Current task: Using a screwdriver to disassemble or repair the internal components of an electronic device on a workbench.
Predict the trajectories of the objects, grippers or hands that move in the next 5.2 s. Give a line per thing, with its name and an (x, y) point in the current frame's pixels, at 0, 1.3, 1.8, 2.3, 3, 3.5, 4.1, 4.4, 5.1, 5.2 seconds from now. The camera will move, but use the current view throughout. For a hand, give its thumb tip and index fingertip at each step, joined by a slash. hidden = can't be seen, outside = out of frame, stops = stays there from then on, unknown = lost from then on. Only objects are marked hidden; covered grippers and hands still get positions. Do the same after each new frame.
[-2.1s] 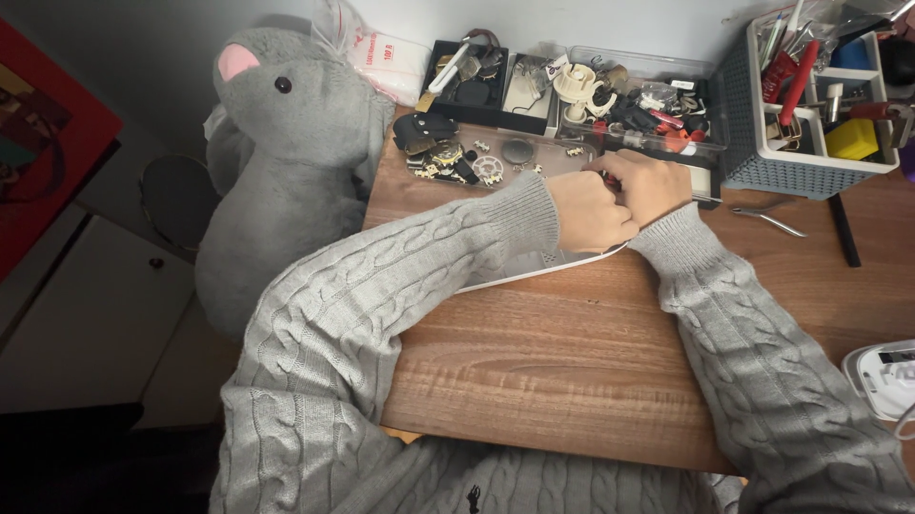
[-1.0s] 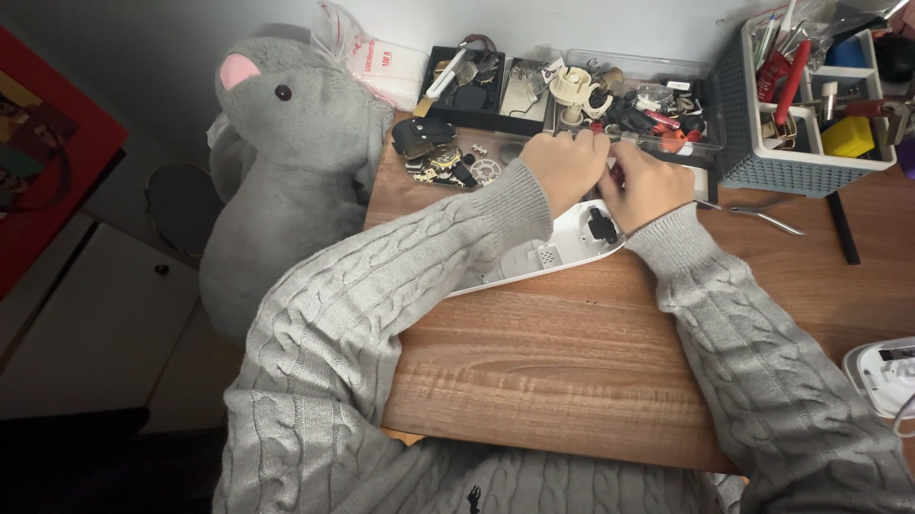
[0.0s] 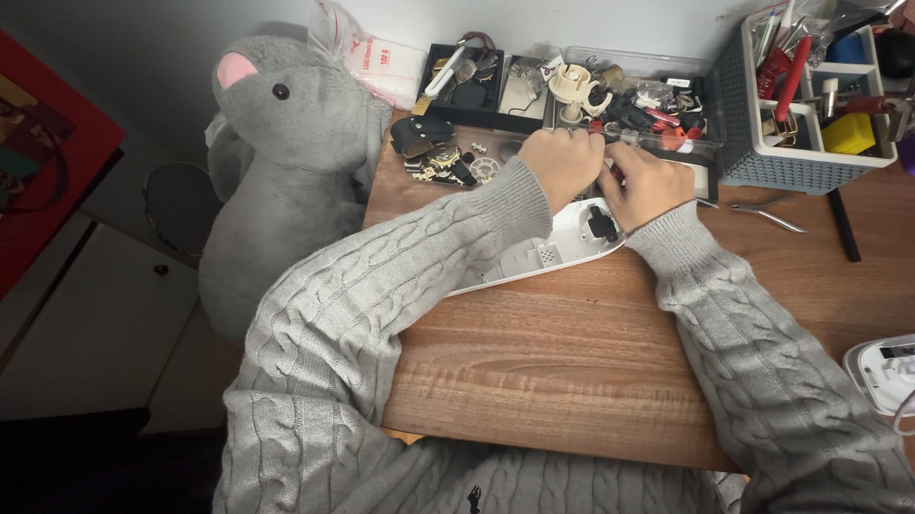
red-handled screwdriver: (616, 173) (617, 176) (704, 193) (714, 202) (714, 216) (713, 215) hidden hidden hidden hidden
small black plastic part: (602, 223) (602, 223) (602, 223) (602, 223) hidden hidden (741, 204) (750, 214) stops
silver metal pliers: (768, 213) (768, 213) (768, 213) (768, 213) (768, 213) (768, 213) (768, 213) (768, 213) (775, 230) (783, 234)
left hand: (575, 156)/(582, 152) (580, 166)/(579, 154) (583, 165)/(576, 160) (579, 163)/(567, 161) stops
right hand: (601, 171)/(605, 159) (602, 169)/(603, 165) (600, 171)/(605, 167) (587, 210)/(604, 199) (594, 214)/(615, 220) (597, 210)/(619, 217) (726, 175)/(747, 193) (730, 181)/(771, 214) (729, 191)/(774, 224) (737, 189)/(770, 218)

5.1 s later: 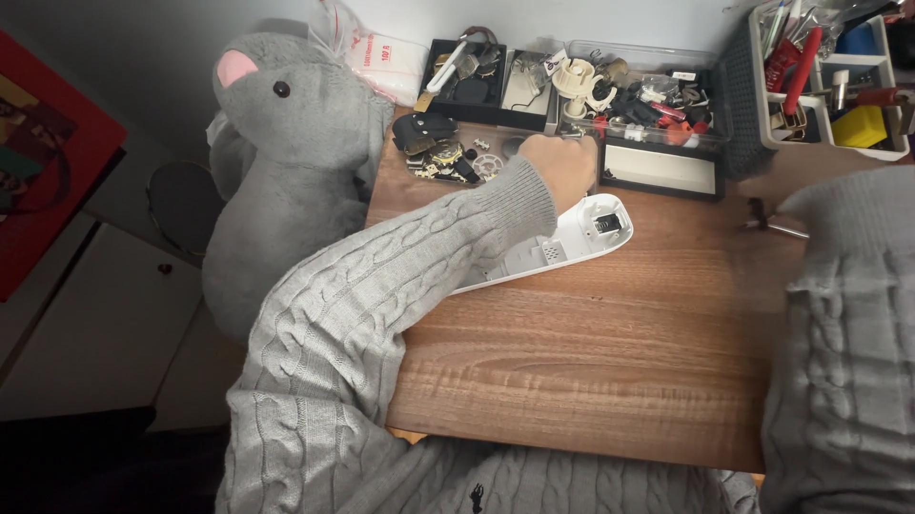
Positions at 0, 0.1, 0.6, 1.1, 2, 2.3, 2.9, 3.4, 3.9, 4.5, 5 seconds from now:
red-handled screwdriver: hidden hidden hidden (853, 196) hidden hidden hidden hidden (873, 189) (866, 195) (659, 162)
small black plastic part: (756, 210) (761, 211) (756, 210) (697, 223) (649, 206) hidden hidden hidden hidden hidden hidden
silver metal pliers: (782, 226) (789, 230) (780, 226) (729, 237) (642, 212) (645, 215) (648, 207) stops
right hand: (734, 186)/(781, 219) (743, 184)/(776, 213) (778, 199)/(754, 207) (680, 208)/(700, 225) (641, 186)/(640, 194) (633, 195)/(641, 213) (705, 182)/(725, 187) (730, 204)/(733, 203) (741, 198)/(726, 191) (746, 190)/(754, 202) (630, 160)/(631, 143)

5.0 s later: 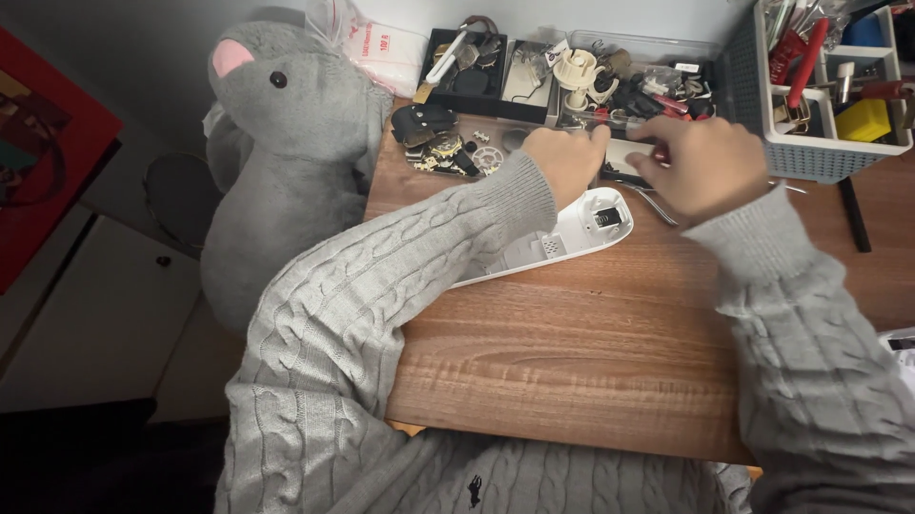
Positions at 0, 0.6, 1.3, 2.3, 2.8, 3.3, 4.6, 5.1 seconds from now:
red-handled screwdriver: (662, 154) (648, 155) (657, 151) (691, 142) (685, 154) (683, 155) (716, 131) (714, 129)
left hand: (575, 153)/(587, 149) (588, 158)/(593, 145) (596, 155)/(606, 135) (645, 157)/(629, 136) (641, 149)/(628, 152) (626, 147)/(627, 156) (607, 162)/(594, 170) (612, 169)/(592, 170)
right hand: (633, 151)/(634, 134) (622, 158)/(623, 140) (623, 150)/(621, 139) (647, 150)/(647, 170) (650, 168)/(643, 170) (646, 169)/(646, 170) (697, 141)/(699, 139) (695, 137)/(694, 133)

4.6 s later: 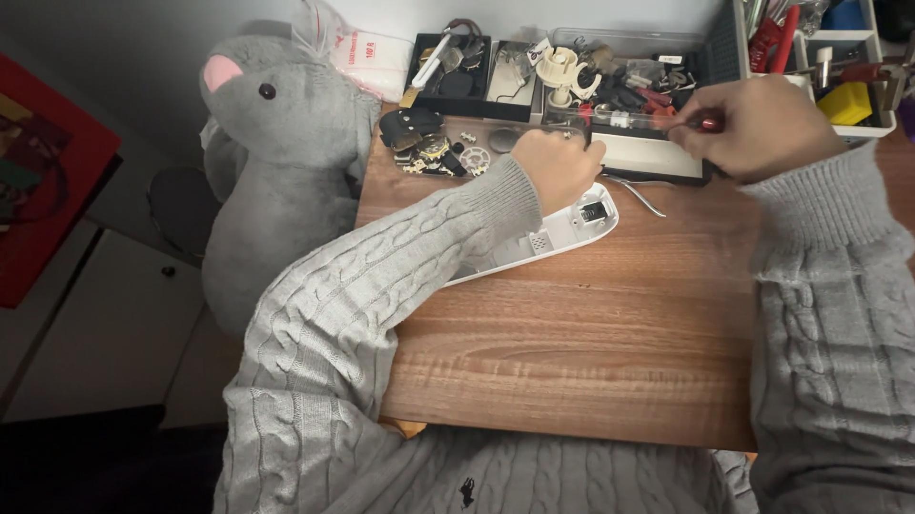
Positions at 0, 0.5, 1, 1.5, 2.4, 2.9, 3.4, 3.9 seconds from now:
red-handled screwdriver: (692, 123) (689, 120) (697, 113) (755, 137) (850, 175) (856, 175) (857, 173) hidden
right hand: (674, 133)/(677, 130) (670, 129)/(670, 126) (676, 124)/(678, 124) (738, 153)/(750, 155) (738, 157)/(752, 162) (743, 161)/(762, 162) (741, 160)/(755, 164) (756, 166)/(750, 161)

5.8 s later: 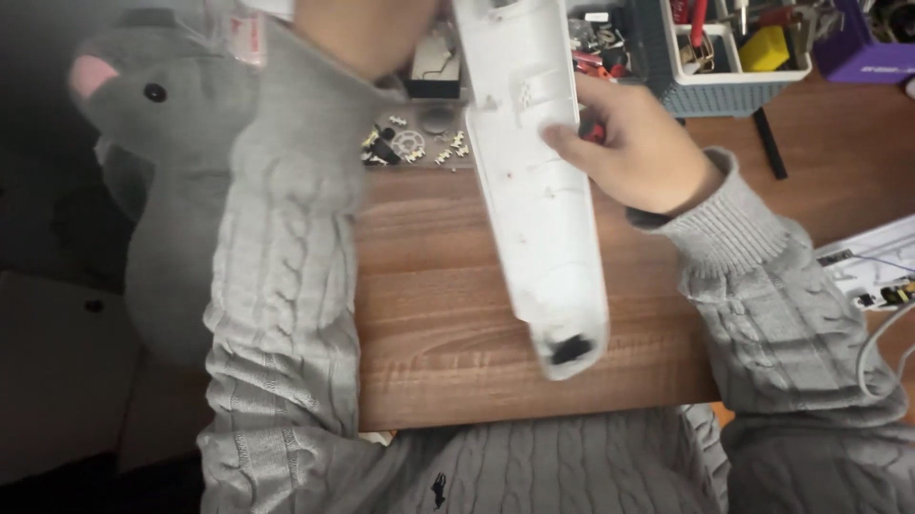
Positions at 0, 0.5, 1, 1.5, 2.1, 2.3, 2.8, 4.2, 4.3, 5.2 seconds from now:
long white plastic device casing: (538, 178) (520, 329) (498, 343) (484, 329) (473, 284) (477, 285) stops
red-handled screwdriver: (595, 133) (582, 226) (532, 244) (524, 234) (605, 144) (581, 138) (620, 94) (592, 131) stops
right hand: (546, 135)/(523, 108) (493, 294)/(476, 297) (454, 322)/(468, 313) (431, 317)/(440, 302) (598, 115)/(559, 103) (603, 81)/(558, 74) (624, 70)/(577, 61) (645, 36)/(614, 67) (640, 37)/(610, 68) (636, 39)/(603, 69)

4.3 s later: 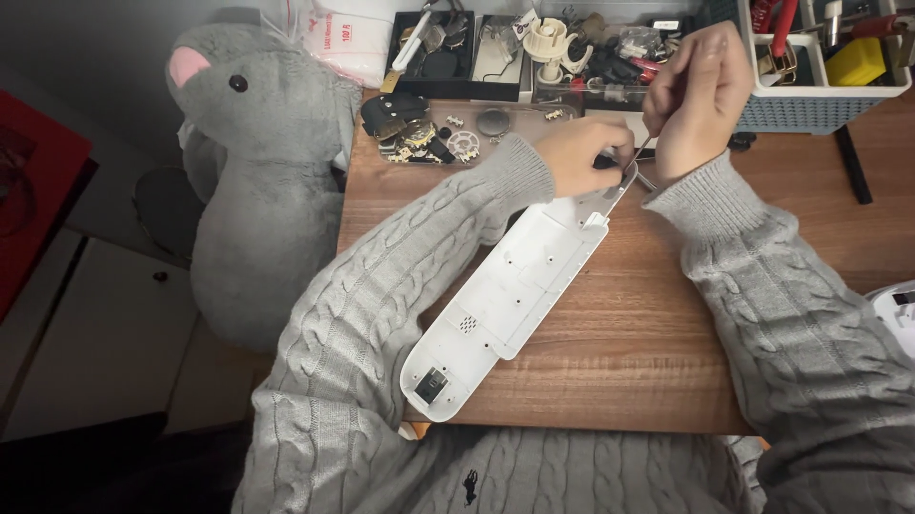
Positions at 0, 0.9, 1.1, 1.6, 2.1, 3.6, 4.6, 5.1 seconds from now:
right hand: (717, 35)/(680, 67) (712, 36)/(672, 68) (711, 36)/(672, 68) (698, 45)/(661, 77) (731, 42)/(688, 73) (731, 44)/(691, 75) (709, 52)/(678, 82) (708, 45)/(677, 91)

